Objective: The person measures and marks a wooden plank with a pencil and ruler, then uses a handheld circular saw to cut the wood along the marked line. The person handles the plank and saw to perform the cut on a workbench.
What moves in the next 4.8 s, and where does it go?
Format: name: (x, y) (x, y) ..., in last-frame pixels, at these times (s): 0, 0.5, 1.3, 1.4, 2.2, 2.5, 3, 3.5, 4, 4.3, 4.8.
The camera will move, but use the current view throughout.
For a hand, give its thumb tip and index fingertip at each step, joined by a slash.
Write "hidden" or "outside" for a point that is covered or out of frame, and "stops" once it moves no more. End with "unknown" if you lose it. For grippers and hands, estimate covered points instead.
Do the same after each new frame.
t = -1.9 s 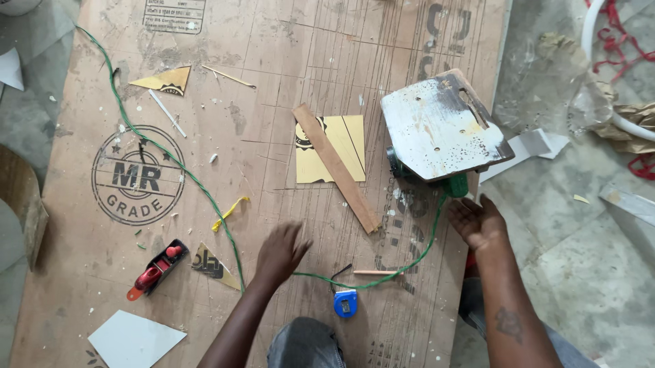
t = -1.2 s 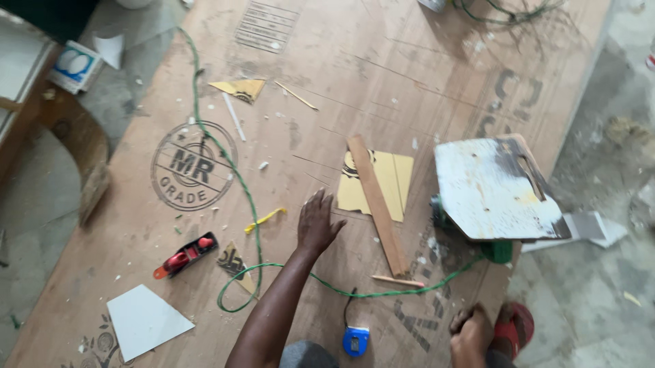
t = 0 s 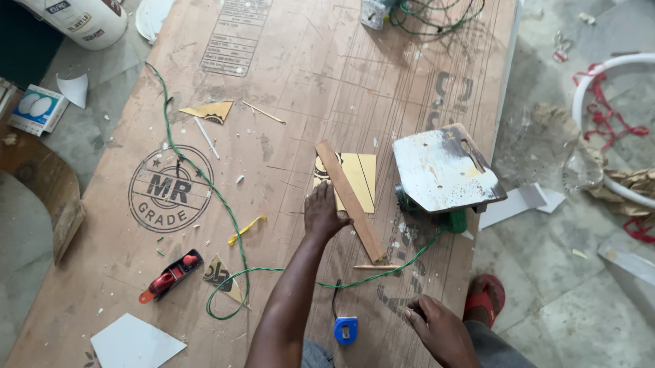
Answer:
wooden straightedge strip: (351, 201) (347, 202) (346, 200) (345, 200) (338, 199) (339, 197) (335, 195) (332, 196) stops
left hand: (352, 223)/(327, 183) (358, 215)/(335, 170) (355, 215)/(339, 167) (354, 215)/(339, 167) (353, 213)/(337, 165) stops
right hand: (409, 315)/(415, 310) (420, 327)/(423, 316) (414, 332)/(418, 320) (415, 332)/(419, 321) (405, 348)/(403, 305) (421, 334)/(420, 319) (360, 231)/(376, 217) stops

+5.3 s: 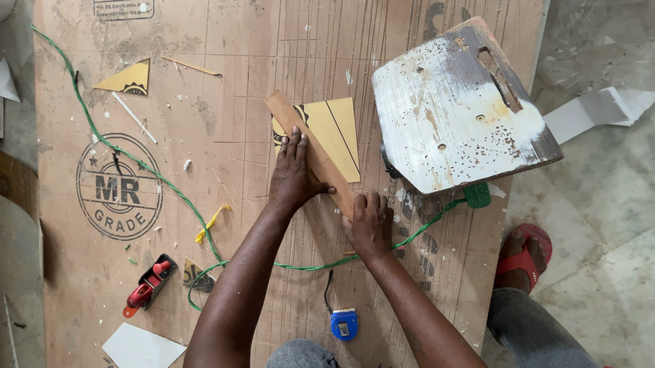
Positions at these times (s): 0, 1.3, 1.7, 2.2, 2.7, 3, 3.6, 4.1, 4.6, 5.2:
wooden straightedge strip: (316, 162) (315, 161) (316, 160) (315, 161) (319, 162) (326, 167) (325, 168) (330, 167) (333, 164) (334, 161)
green circular saw with white base plate: (463, 113) (463, 113) (463, 113) (463, 113) (463, 113) (463, 113) (464, 111) (479, 125) (516, 166) (529, 174)
left hand: (334, 195)/(300, 134) (335, 197)/(300, 134) (335, 195)/(301, 134) (335, 193)/(301, 134) (336, 192)/(303, 132) (337, 191)/(301, 128) (338, 193)/(301, 129) (341, 189)/(304, 127) (346, 188)/(310, 126) (348, 185)/(311, 121)
right hand: (345, 220)/(359, 203) (345, 219)/(358, 202) (347, 218)/(359, 201) (347, 216)/(358, 202) (358, 230)/(363, 212) (502, 219)/(476, 216) (490, 172)/(489, 163) (565, 167)/(554, 182) (622, 206)/(599, 221) (628, 222)/(604, 213)

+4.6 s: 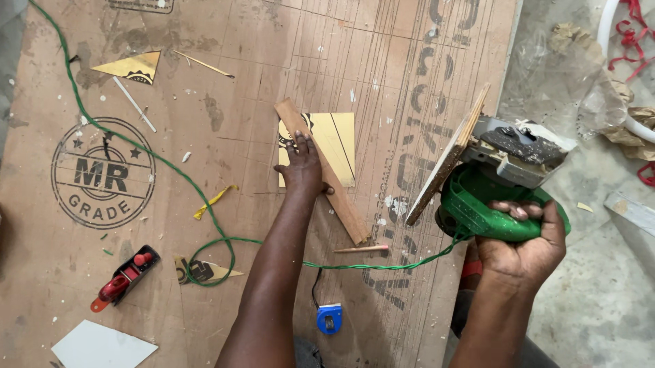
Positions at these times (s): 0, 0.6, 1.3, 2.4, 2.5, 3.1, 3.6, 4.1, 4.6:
green circular saw with white base plate: (489, 172) (499, 179) (510, 200) (490, 188) (491, 186) (491, 209) (510, 248) (512, 233) (514, 228)
pencil: (361, 248) (361, 248) (361, 248) (361, 248) (361, 248) (361, 248) (361, 248) (361, 248) (376, 249)
left hand: (332, 195)/(305, 135) (334, 193)/(308, 131) (337, 190)/(312, 129) (334, 192)/(308, 132) (335, 192)/(308, 131) (338, 189)/(312, 131) (337, 185)/(313, 127) (343, 186)/(317, 126) (380, 254)/(381, 250)
right hand: (558, 203)/(544, 213) (562, 213)/(546, 209) (560, 251)/(545, 246) (547, 224)/(536, 221) (546, 220)/(535, 220) (564, 200)/(557, 206) (572, 248)/(564, 247) (571, 229)/(557, 231) (590, 230)/(585, 239)

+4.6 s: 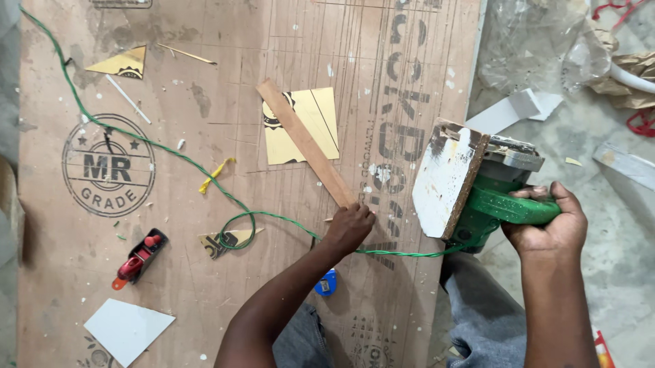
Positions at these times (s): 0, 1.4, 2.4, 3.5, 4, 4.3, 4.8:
green circular saw with white base plate: (479, 187) (485, 176) (476, 179) (413, 142) (387, 126) (376, 134) (375, 137)
pencil: (348, 217) (249, 238) stops
left hand: (365, 225)/(366, 221) (327, 162)/(298, 115) (326, 164)/(298, 111) (328, 164)/(299, 114) (326, 162)/(297, 113) stops
right hand: (558, 184)/(553, 193) (559, 169)/(550, 176) (524, 180)/(512, 177) (432, 157)/(436, 135) (398, 156)/(395, 133) (392, 164)/(387, 145) (392, 169)/(387, 149)

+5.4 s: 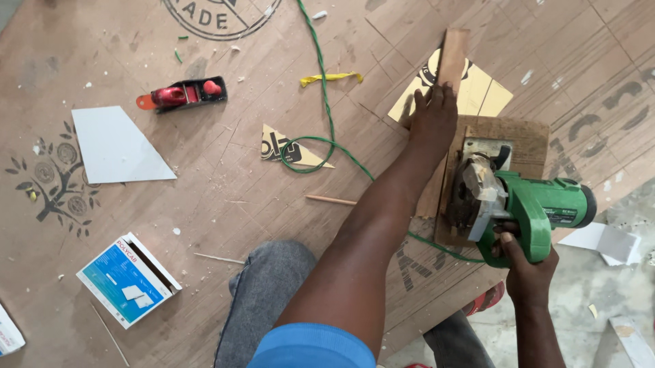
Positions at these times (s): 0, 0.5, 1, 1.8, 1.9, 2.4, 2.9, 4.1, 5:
wooden straightedge strip: (441, 123) (441, 123) (442, 125) (444, 124) (444, 124) (443, 124) (443, 119) (444, 132) (449, 139)
green circular saw with white base plate: (509, 196) (505, 192) (507, 193) (516, 189) (516, 188) (517, 189) (519, 187) outside outside
left hand: (446, 118)/(450, 92) (446, 120)/(451, 93) (448, 120)/(451, 93) (449, 120)/(453, 94) (450, 120)/(453, 95) (437, 129)/(454, 94) (430, 142)/(456, 88) (430, 171)/(454, 98) (431, 175)/(470, 108)
right hand: (503, 239)/(506, 227) (501, 234)/(503, 229) (503, 234)/(502, 231) (508, 226)/(509, 227) (507, 225)/(508, 225) (503, 228)/(508, 217) (502, 228)/(507, 218) (633, 267)/(625, 253) (596, 229)/(584, 213)

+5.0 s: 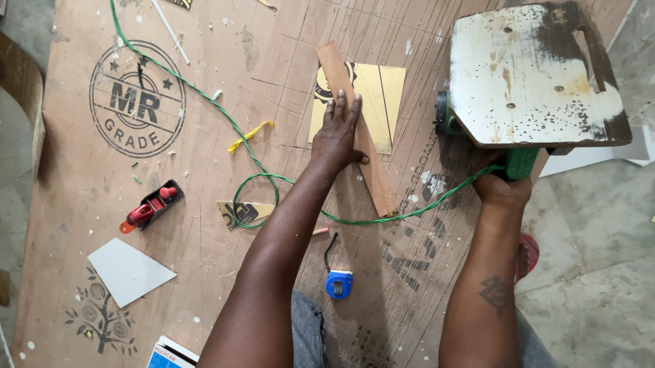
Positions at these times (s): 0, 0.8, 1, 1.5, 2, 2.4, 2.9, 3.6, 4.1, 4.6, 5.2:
wooden straightedge strip: (357, 130) (316, 151) (284, 163) (270, 163) (270, 163) (268, 163) (326, 123) (330, 114) stops
green circular saw with white base plate: (530, 90) (494, 97) stops
pencil: (318, 232) (318, 232) (318, 232) (300, 243) (296, 250) (282, 241) stops
left hand: (365, 166)/(357, 96) (326, 176)/(317, 127) (294, 183)/(278, 140) (300, 251)/(296, 241) (294, 253)/(291, 244) (268, 164)/(242, 149) (323, 120)/(310, 94) (331, 119)/(320, 83) (327, 116)/(319, 86) stops
right hand: (534, 133)/(515, 124) (381, 258)/(390, 257) (331, 291)/(346, 273) (315, 306)/(317, 285) (316, 277)/(327, 262) (311, 223)/(325, 196) (348, 197)/(369, 181) (347, 190)/(368, 170) stops

